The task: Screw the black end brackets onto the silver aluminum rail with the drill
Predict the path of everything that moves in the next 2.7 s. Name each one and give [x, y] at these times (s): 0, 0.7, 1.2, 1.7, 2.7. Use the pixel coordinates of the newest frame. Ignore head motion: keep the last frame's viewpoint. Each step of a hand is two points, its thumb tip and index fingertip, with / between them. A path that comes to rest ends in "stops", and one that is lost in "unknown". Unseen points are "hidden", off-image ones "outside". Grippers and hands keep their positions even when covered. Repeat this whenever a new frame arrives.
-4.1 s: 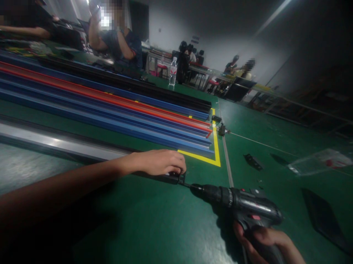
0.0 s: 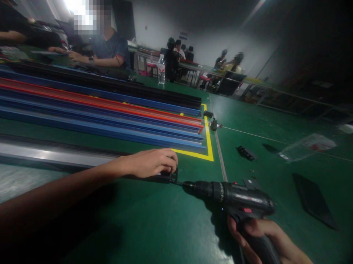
black cordless drill: [241, 200] [240, 201] [239, 202] [238, 200] [346, 202]
left hand: [169, 169]/[171, 176] [169, 167]/[170, 176] [169, 167]/[169, 176] [170, 168]/[169, 175] [226, 191]/[229, 191]
right hand: [244, 225]/[231, 225] [246, 231]/[231, 228] [243, 229]/[232, 228] [244, 232]/[228, 228] [343, 220]/[319, 201]

